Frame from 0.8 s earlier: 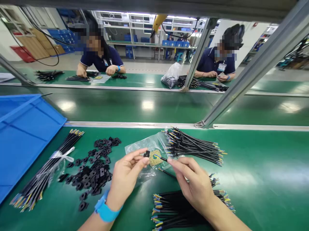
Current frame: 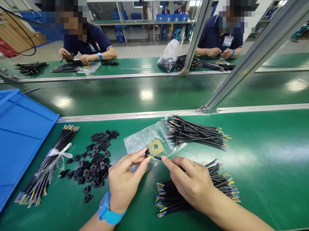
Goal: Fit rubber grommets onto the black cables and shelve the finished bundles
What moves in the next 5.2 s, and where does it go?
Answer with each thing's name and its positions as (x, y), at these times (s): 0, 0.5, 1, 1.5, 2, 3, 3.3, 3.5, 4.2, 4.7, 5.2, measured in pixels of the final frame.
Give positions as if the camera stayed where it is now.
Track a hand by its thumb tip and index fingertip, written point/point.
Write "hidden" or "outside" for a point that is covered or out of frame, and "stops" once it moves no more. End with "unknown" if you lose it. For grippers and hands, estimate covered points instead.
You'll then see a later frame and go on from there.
black cable with colored wire ends: (178, 163) (182, 165) (184, 165) (179, 175) (178, 174) hidden hidden hidden hidden hidden hidden
black rubber grommet: (147, 153) (150, 155) (156, 161) (163, 174) (163, 173) hidden hidden hidden hidden hidden hidden
black cable with colored wire ends: hidden hidden hidden hidden hidden (190, 157) (190, 158) (188, 156) (178, 166) (178, 166) (185, 159)
black rubber grommet: hidden hidden hidden hidden hidden (116, 141) (116, 147) (122, 146) (140, 160) (144, 151) (160, 169)
left hand: (146, 158)/(145, 150) (148, 160)/(148, 152) (154, 163)/(155, 158) (161, 174)/(163, 172) (158, 172)/(158, 164) (118, 142)/(120, 138) (124, 143)/(125, 141) (124, 141)/(123, 138) (139, 158)/(139, 146) (141, 153)/(131, 145) (146, 154)/(146, 150)
right hand: (175, 167)/(164, 158) (180, 173)/(168, 160) (178, 167)/(169, 162) (167, 175)/(164, 175) (169, 172)/(166, 171) (173, 153)/(170, 153) (175, 152)/(174, 155) (175, 153)/(172, 153) (173, 166)/(164, 161) (176, 168)/(165, 161) (178, 157)/(171, 152)

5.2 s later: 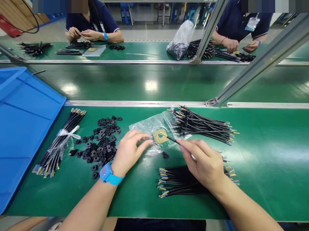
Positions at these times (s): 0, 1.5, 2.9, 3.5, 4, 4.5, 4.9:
black cable with colored wire ends: (190, 148) (185, 157) (205, 137) (207, 144) stops
black rubber grommet: (165, 155) (151, 145) (185, 131) (184, 143) stops
black cable with colored wire ends: hidden hidden hidden (195, 177) (189, 150) (188, 148) (186, 156)
black rubber grommet: hidden hidden hidden (118, 133) (125, 136) (131, 131) (150, 139)
left hand: (151, 141)/(151, 138) (153, 148)/(151, 139) (115, 125)/(114, 118) (121, 133)/(120, 131) (127, 137)/(129, 138) (133, 134)/(133, 131) (152, 139)/(151, 135)
right hand: (184, 145)/(177, 140) (188, 160)/(173, 153) (189, 138)/(189, 132) (185, 187)/(184, 189) (177, 147)/(171, 145) (178, 144)/(171, 140) (181, 151)/(169, 142)

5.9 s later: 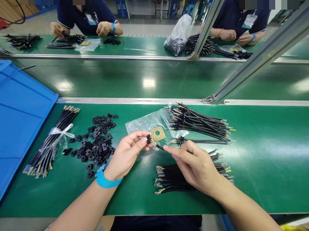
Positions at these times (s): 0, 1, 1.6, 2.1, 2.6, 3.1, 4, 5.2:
black cable with colored wire ends: (180, 156) (181, 150) (182, 157) (182, 157) (179, 161) (209, 138) (204, 140) hidden
black rubber grommet: (149, 139) (151, 143) (156, 147) (161, 152) (163, 158) (183, 132) (181, 137) hidden
black cable with colored wire ends: hidden hidden hidden hidden hidden hidden (185, 171) (179, 151)
left hand: (149, 138)/(149, 134) (150, 143)/(150, 139) (156, 147)/(155, 141) (159, 154)/(161, 149) (159, 161)/(158, 142) (107, 126)/(104, 119) (105, 164)/(106, 160) (150, 137)/(146, 130)
right hand: (178, 154)/(165, 147) (182, 151)/(173, 142) (178, 160)/(167, 151) (172, 155)/(168, 154) (167, 159)/(164, 162) (185, 136)/(184, 132) (177, 172)/(176, 174) (176, 149)/(164, 140)

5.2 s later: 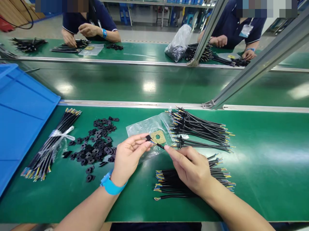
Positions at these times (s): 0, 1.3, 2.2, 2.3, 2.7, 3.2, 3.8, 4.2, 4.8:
black cable with colored wire ends: (180, 156) (183, 161) (183, 161) (204, 150) hidden hidden hidden hidden hidden
black rubber grommet: (148, 138) (161, 156) (164, 158) (180, 143) hidden hidden hidden hidden hidden
black cable with colored wire ends: hidden hidden hidden hidden (189, 176) (189, 176) (186, 150) (186, 151) (179, 156)
black rubber grommet: hidden hidden hidden hidden (118, 160) (131, 141) (138, 139) (141, 137) (148, 141)
left hand: (151, 141)/(147, 134) (159, 161)/(159, 164) (154, 166)/(153, 167) (138, 153)/(137, 152) (117, 165)/(121, 160) (133, 142)/(133, 143) (141, 140)/(142, 138) (143, 138)/(143, 133) (149, 141)/(152, 137)
right hand: (176, 154)/(165, 144) (173, 158)/(169, 155) (172, 160)/(169, 160) (181, 148)/(179, 146) (174, 181)/(178, 177) (170, 180)/(171, 178) (173, 145)/(167, 144) (176, 146)/(169, 143) (174, 154)/(162, 148)

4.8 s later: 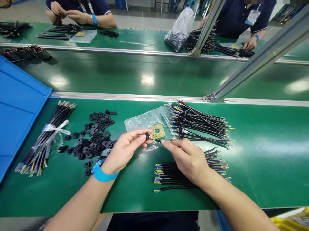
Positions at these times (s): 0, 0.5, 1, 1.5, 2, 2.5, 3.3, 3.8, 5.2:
black cable with colored wire ends: (180, 150) (182, 153) (180, 156) (178, 160) (205, 137) hidden hidden hidden hidden
black rubber grommet: (147, 135) (157, 148) (160, 154) (163, 158) (182, 132) hidden hidden hidden hidden
black cable with colored wire ends: hidden hidden hidden hidden hidden (188, 165) (186, 146) (183, 151) (178, 164)
black rubber grommet: hidden hidden hidden hidden hidden (128, 137) (137, 133) (147, 137) (161, 163)
left hand: (148, 135)/(151, 131) (157, 148)/(157, 144) (157, 154)/(160, 152) (159, 158)/(164, 155) (122, 143)/(117, 137) (131, 137)/(128, 140) (137, 136)/(140, 131) (148, 139)/(147, 132) (166, 169)/(163, 162)
right hand: (174, 148)/(162, 142) (172, 154)/(163, 148) (167, 154)/(165, 155) (165, 157)/(164, 164) (185, 134)/(186, 129) (173, 162)/(174, 163) (174, 141)/(169, 139) (176, 147)/(167, 142) (163, 161)/(163, 170)

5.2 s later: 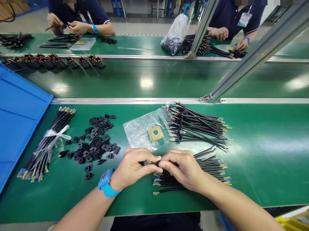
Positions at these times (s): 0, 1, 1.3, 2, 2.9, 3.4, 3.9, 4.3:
black cable with colored wire ends: (175, 165) (197, 142) hidden hidden hidden hidden hidden hidden
black rubber grommet: (158, 164) (177, 138) hidden hidden hidden hidden hidden hidden
black cable with colored wire ends: hidden hidden (187, 166) (182, 149) (176, 156) (178, 157) (180, 160) (177, 160)
black rubber grommet: (117, 150) (113, 150) (122, 142) (131, 145) (144, 146) (146, 146) (149, 151) (148, 154)
left hand: (163, 170)/(161, 163) (119, 153)/(116, 149) (127, 144)/(127, 144) (132, 149)/(132, 141) (146, 148)/(144, 142) (149, 150)/(147, 144) (152, 157)/(150, 150) (152, 159)/(151, 153)
right hand: (160, 162)/(161, 171) (180, 141)/(180, 137) (173, 166)/(172, 167) (170, 145)/(164, 144) (170, 154)/(163, 151) (173, 158)/(163, 151) (167, 159)/(163, 155) (164, 157)/(161, 158)

